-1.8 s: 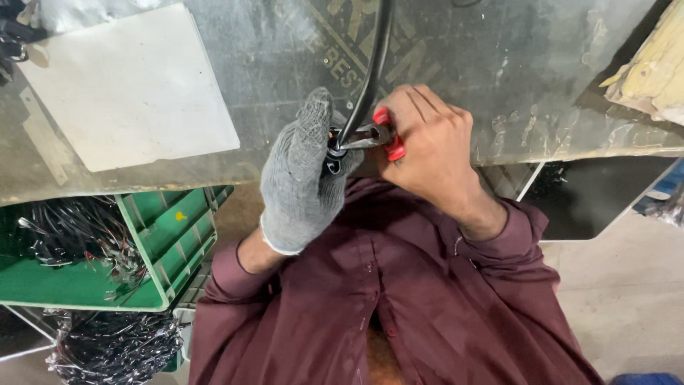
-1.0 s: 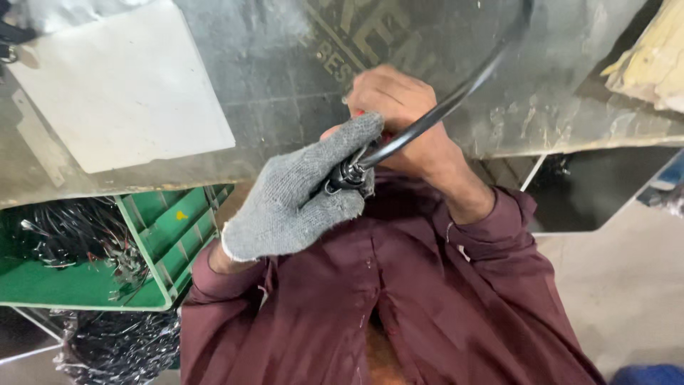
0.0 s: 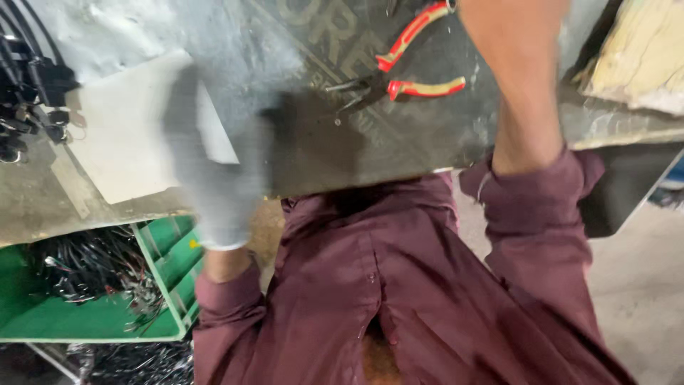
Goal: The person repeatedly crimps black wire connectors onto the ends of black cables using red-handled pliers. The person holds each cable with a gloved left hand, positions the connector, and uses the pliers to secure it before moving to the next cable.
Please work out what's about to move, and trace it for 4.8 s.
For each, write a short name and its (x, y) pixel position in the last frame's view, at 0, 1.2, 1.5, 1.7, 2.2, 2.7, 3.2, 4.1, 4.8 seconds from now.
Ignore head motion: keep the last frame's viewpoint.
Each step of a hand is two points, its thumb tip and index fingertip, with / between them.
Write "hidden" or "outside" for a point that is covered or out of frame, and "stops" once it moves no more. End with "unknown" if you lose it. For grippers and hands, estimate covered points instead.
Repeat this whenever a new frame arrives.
black cable with key switch: hidden (353, 129) (418, 192) (433, 180) (280, 124) (295, 161) (296, 126) (308, 131) (262, 91)
left hand: (242, 125)/(186, 88) (366, 189)/(342, 149) (432, 210)/(409, 158) (403, 194)/(398, 174) (322, 130)/(315, 113) (347, 153)/(327, 134) (350, 138)/(337, 117) (361, 174)/(364, 138) (291, 120)/(294, 91)

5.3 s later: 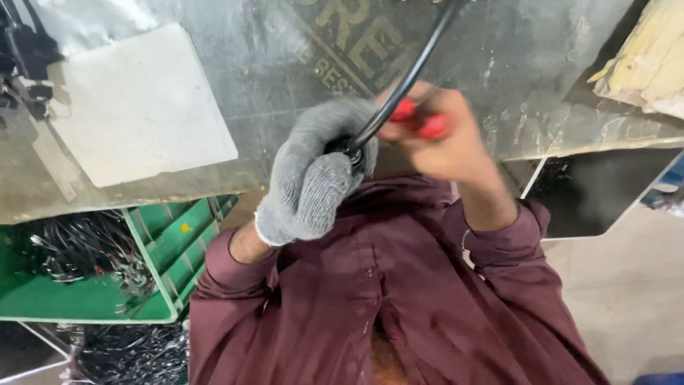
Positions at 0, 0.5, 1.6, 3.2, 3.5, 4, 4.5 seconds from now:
red-handled pliers: (418, 118) (383, 124) (392, 136) (402, 80) stops
black cable with key switch: (376, 122) (378, 126) (372, 110) (53, 82) stops
black cable with key switch: hidden hidden hidden hidden (341, 103) (262, 276) (322, 175)
left hand: (350, 158)/(365, 115) (327, 155)/(325, 94) (338, 157)/(331, 112) (290, 120)/(258, 69) (330, 157)/(343, 136) (310, 149)/(341, 115) (278, 148)/(274, 128)
right hand: (396, 126)/(396, 92) (381, 120)/(371, 95) (386, 144)/(398, 120) unknown

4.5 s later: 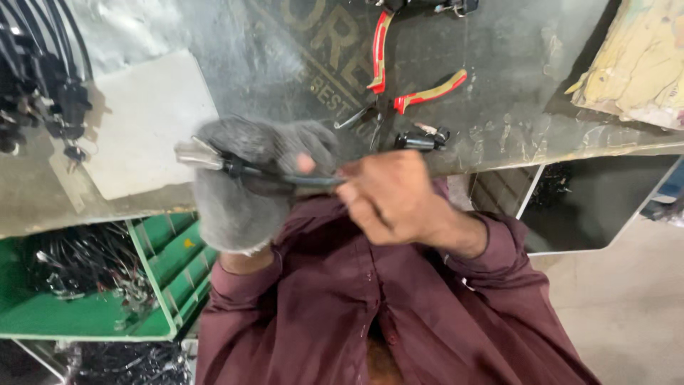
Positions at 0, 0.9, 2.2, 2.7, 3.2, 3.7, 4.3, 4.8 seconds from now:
red-handled pliers: (390, 94) (390, 94) (390, 94) (390, 94) (390, 94) (390, 94) (390, 92) (371, 133)
black cable with key switch: (315, 182) (337, 143) (296, 153) (306, 127) (318, 123) (301, 142) (304, 111) (378, 159)
left hand: (274, 156)/(271, 139) (336, 158)/(348, 139) (336, 162)/(308, 130) (350, 153)/(333, 108) (358, 167)/(359, 121) (337, 170)/(345, 163) (301, 157)/(308, 138) (314, 181)/(322, 124)
right hand: (344, 182)/(349, 177) (358, 164)/(370, 156) (364, 151)/(358, 117) (376, 150)/(360, 114) (361, 156)/(345, 140) (349, 184)/(331, 151) (388, 118)/(395, 71) (351, 143)/(360, 124)

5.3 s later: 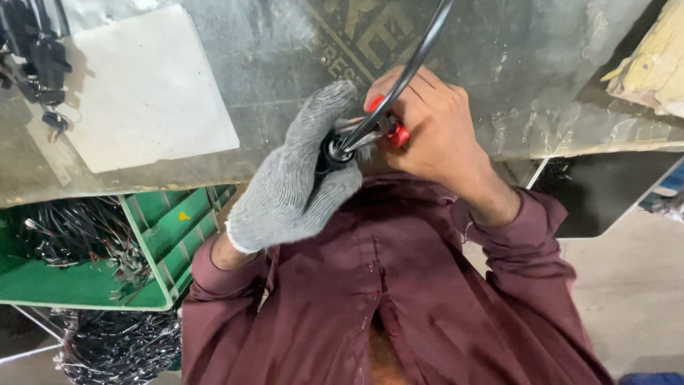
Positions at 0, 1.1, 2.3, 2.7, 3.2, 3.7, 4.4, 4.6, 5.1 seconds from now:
red-handled pliers: (387, 122) (405, 150) (392, 135) (407, 153) (407, 78) (416, 73) stops
black cable with key switch: (376, 115) (410, 152) (385, 113) (421, 163) (54, 127) (79, 34) stops
black cable with key switch: hidden hidden hidden hidden hidden hidden (402, 121) (334, 181) (313, 176)
left hand: (350, 182)/(331, 97) (376, 198)/(384, 125) (363, 151)/(347, 85) (370, 204)/(385, 132) (120, 124)/(111, 98) (331, 119)/(312, 60) (354, 159)/(368, 139) (344, 146)/(343, 108) (300, 162)/(298, 133)
right hand: (374, 128)/(375, 104) (363, 133)/(397, 126) (359, 115)/(400, 113) (356, 141)/(392, 130) (371, 109)/(422, 45) unknown

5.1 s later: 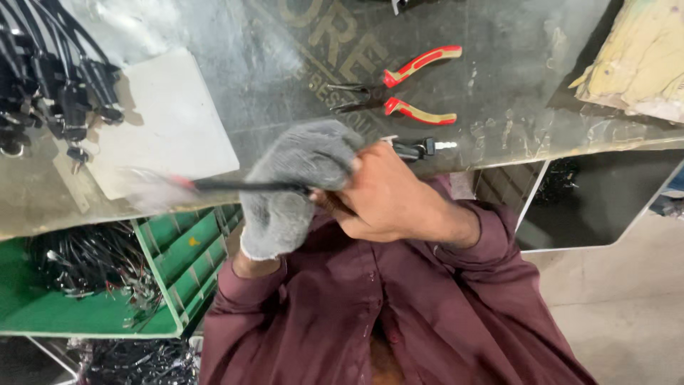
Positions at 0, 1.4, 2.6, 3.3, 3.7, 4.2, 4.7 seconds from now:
red-handled pliers: (393, 93) (393, 93) (393, 93) (393, 93) (394, 97) (378, 137) (384, 132)
black cable with key switch: (305, 189) (298, 150) (338, 112) (331, 111) (306, 95) (384, 145) (373, 127)
left hand: (290, 176)/(289, 151) (335, 139)/(329, 121) (373, 158)/(371, 113) (353, 150)/(358, 126) (314, 142)/(317, 114) (337, 161)/(337, 112) (365, 182)/(341, 105)
right hand: (314, 194)/(334, 178) (355, 156)/(356, 122) (370, 152)/(359, 144) (360, 151)/(357, 121) (374, 131)/(400, 72) (357, 145)/(372, 122) (368, 134)/(382, 118)

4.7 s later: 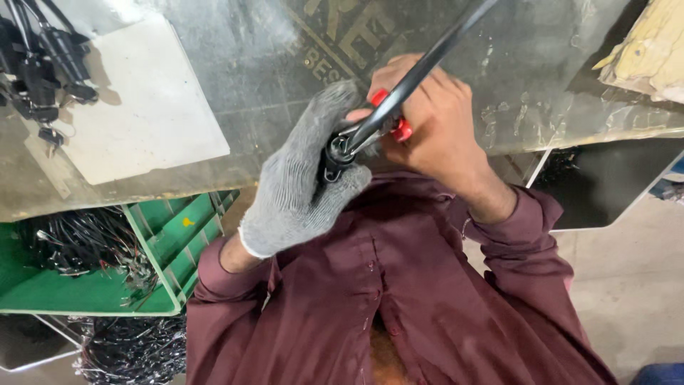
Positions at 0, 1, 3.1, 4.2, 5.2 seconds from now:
red-handled pliers: (389, 118) (379, 136) (407, 68) stops
black cable with key switch: (379, 115) (370, 98) (50, 59) stops
black cable with key switch: hidden hidden outside (301, 153) (305, 85)
left hand: (368, 174)/(343, 88) (344, 154)/(323, 90) (324, 121)/(301, 64) (301, 146)/(304, 128) (298, 106)/(308, 73)
right hand: (371, 119)/(387, 102) (357, 140)/(384, 116) outside (329, 174)/(348, 166) (343, 133)/(346, 58)

